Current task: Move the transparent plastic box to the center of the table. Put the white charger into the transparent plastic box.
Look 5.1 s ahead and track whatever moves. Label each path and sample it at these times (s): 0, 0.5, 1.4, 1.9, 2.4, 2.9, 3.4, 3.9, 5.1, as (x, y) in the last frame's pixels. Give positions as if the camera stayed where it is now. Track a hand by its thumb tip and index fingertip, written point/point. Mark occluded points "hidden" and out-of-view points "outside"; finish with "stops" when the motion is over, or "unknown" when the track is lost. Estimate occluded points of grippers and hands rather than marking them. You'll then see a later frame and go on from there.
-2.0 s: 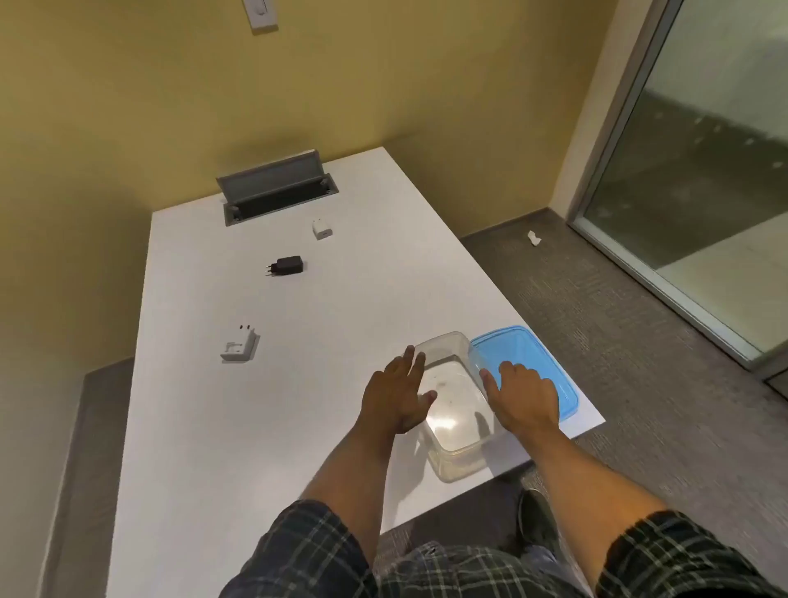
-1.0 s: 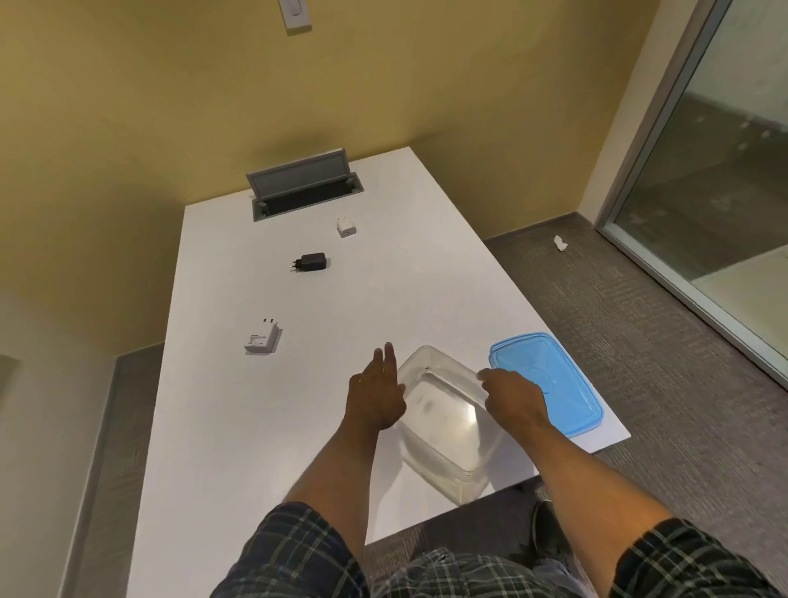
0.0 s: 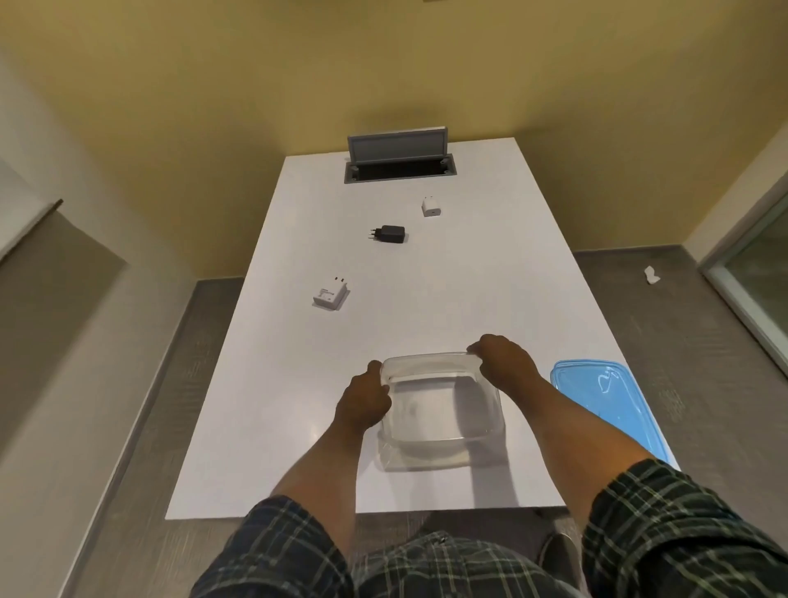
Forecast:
transparent plastic box: (441, 404) (440, 411) (435, 421) stops
large white charger: (330, 293) (330, 293) (330, 293) (330, 293) (330, 293) (323, 286) (327, 298) (352, 297) (418, 395)
left hand: (382, 389)/(380, 374) (386, 394)/(382, 372) (359, 367)/(341, 344) (330, 374)/(311, 345) (318, 379)/(300, 353) (317, 377)/(302, 354) (318, 375)/(303, 353) (330, 389)/(311, 362) (372, 436)/(347, 391)
right hand: (493, 357)/(471, 346) (491, 365)/(467, 352) (458, 349)/(452, 355) (393, 324)/(384, 323) (324, 299)/(346, 293) (306, 285)/(326, 282) (317, 302)/(327, 293) (344, 296)/(350, 276) (409, 409)/(410, 383)

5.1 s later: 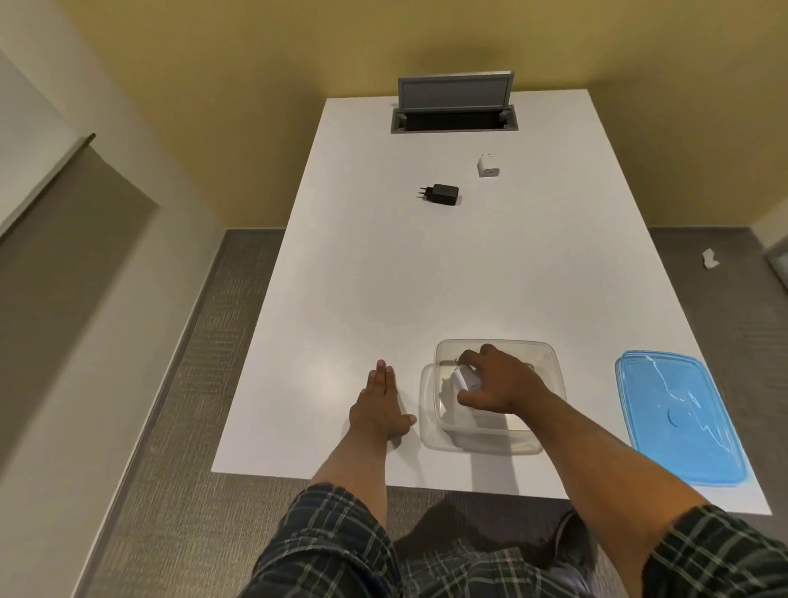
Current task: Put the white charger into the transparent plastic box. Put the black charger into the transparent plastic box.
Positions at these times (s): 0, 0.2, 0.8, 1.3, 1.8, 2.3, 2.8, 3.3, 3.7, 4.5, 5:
large white charger: (467, 379) (453, 387) (446, 387) (447, 390) (444, 393) (444, 399) (449, 403) stops
left hand: (413, 416)/(386, 366) (405, 420)/(379, 371) (405, 421)/(379, 371) (406, 422)/(379, 372) (406, 421)/(379, 371) (406, 420)/(379, 370) (400, 403)/(381, 366) (401, 343)/(390, 313) (410, 316)/(396, 292) (410, 286)/(394, 262) (411, 287)/(395, 262)
right hand: (460, 395)/(459, 365) (445, 400)/(455, 373) (438, 402)/(450, 373) (438, 394)/(470, 377) (433, 415)/(463, 379) (438, 392)/(460, 399) (444, 375)/(469, 385) (450, 291)/(462, 289) (451, 269)/(457, 255) (437, 210)/(432, 184) (436, 203)/(439, 189)

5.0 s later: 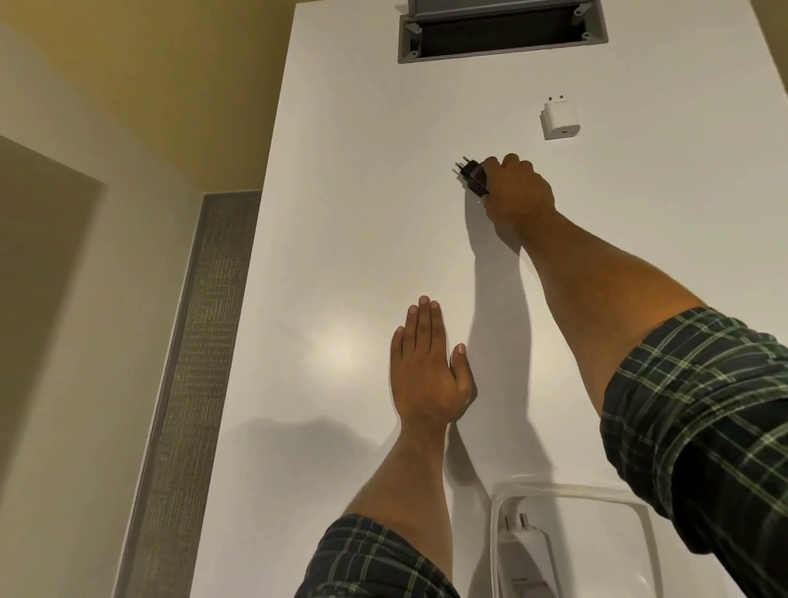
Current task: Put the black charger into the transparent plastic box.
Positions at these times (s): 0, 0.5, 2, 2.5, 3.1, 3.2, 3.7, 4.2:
black charger: (477, 179) (497, 232) (602, 552) (581, 551) (564, 544) (564, 542) (574, 559) (574, 559)
left hand: (456, 349)/(429, 306) (454, 348)/(430, 309) (459, 552)/(428, 487) (457, 552)/(426, 486) (456, 553)/(427, 486) (456, 552)/(427, 485) (452, 545)/(426, 484) (458, 488)/(442, 430)
right hand: (492, 197)/(497, 170) (498, 244)/(518, 237) (587, 575)/(585, 568) (584, 582)/(597, 579) (583, 577)/(591, 561) (582, 574)/(590, 558) (580, 575)/(593, 550) (583, 469)/(591, 458)

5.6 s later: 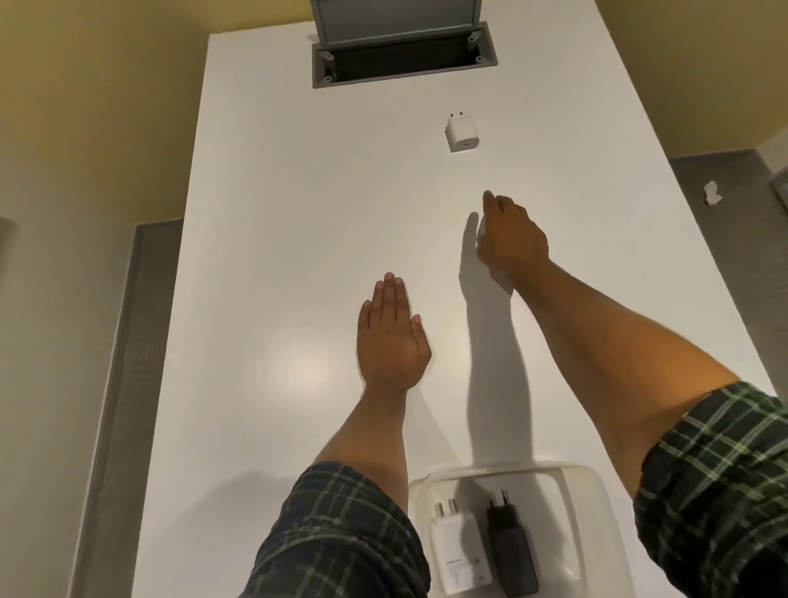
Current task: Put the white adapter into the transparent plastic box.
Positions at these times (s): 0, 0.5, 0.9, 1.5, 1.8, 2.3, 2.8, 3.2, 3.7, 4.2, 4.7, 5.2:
small white adapter: (462, 133) (462, 133) (459, 126) (452, 183) (460, 224) (501, 268) (506, 342) (523, 439) (556, 559) (541, 547) (533, 513) (536, 521)
left hand: (410, 316)/(393, 283) (411, 285)/(392, 251) (410, 281)/(392, 247) (411, 282)/(393, 250) (411, 277)/(393, 249) (399, 334)/(385, 299) (381, 395)/(379, 348) (385, 474)/(365, 427) (397, 536)/(370, 483) (402, 556)/(369, 496) stops
right hand: (490, 234)/(494, 194) (478, 156)/(485, 129) (450, 146)/(447, 137) (454, 195)/(445, 192) (465, 245)/(451, 232) (497, 290)/(498, 236) (501, 377)/(499, 330) (520, 484)/(515, 430) (548, 592)/(536, 542) (540, 570)/(526, 534) (533, 526)/(527, 493) (550, 540)/(545, 511)

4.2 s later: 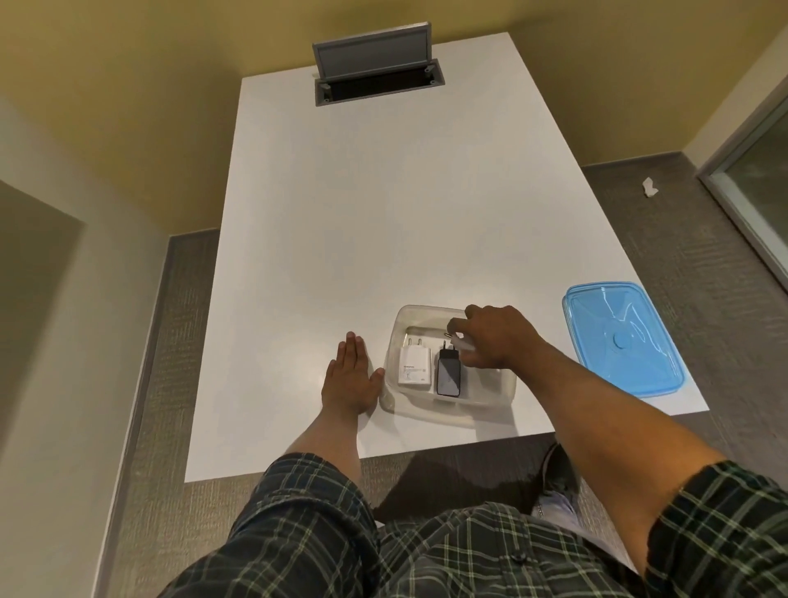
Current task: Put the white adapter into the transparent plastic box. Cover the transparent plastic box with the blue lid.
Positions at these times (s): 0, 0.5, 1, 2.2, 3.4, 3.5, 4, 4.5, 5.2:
small white adapter: (463, 339) (463, 332) (467, 342) hidden (478, 349) stops
blue plastic lid: (622, 339) (622, 339) (622, 339) (622, 339) (622, 339) (610, 340) (601, 330) (527, 261) (456, 282)
left hand: (378, 370)/(357, 339) (381, 371)/(357, 340) (380, 370)/(358, 339) (367, 316)/(368, 322) (574, 344)/(577, 323) (576, 347)/(576, 330) (557, 337)/(566, 316) (500, 242)/(508, 213) (421, 250)/(398, 259)
right hand: (460, 346)/(453, 332) (461, 334)/(459, 320) (474, 347)/(473, 335) (475, 313)/(482, 321) (576, 353)/(600, 355) (575, 356)/(595, 357) (574, 343)/(584, 345) (565, 244)/(577, 244) (486, 234)/(511, 229)

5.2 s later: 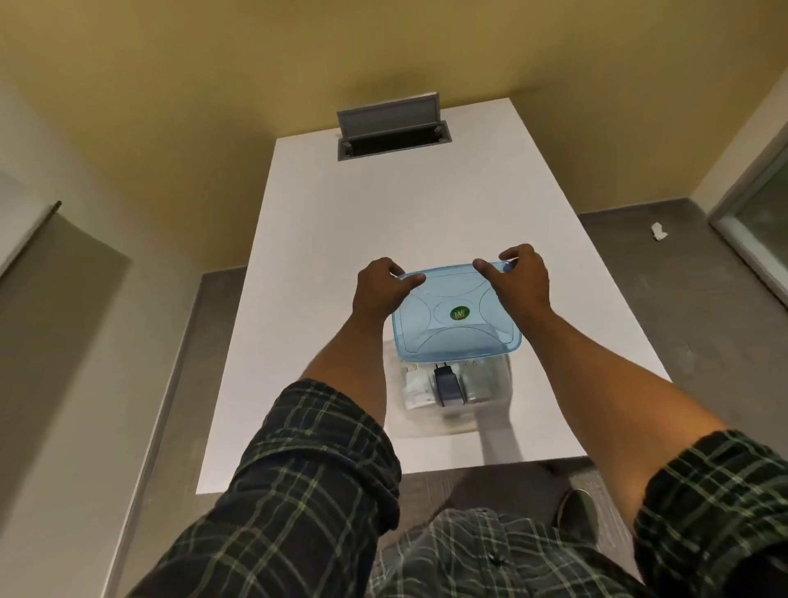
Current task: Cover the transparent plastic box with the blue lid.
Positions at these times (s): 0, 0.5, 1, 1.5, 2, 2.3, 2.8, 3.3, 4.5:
blue plastic lid: (456, 313) (446, 366) stops
left hand: (419, 281)/(399, 289) (388, 339)/(392, 342) (393, 339)/(399, 338) (408, 349)/(394, 336) (419, 402)/(394, 327) (411, 410)/(395, 325) stops
right hand: (476, 267)/(500, 263) (470, 319)/(486, 315) (476, 318)/(491, 316) (476, 319)/(491, 321) (469, 326)/(493, 332) (468, 327)/(492, 333) (475, 326)/(488, 332) (477, 327)/(480, 331) (495, 382)/(497, 371)

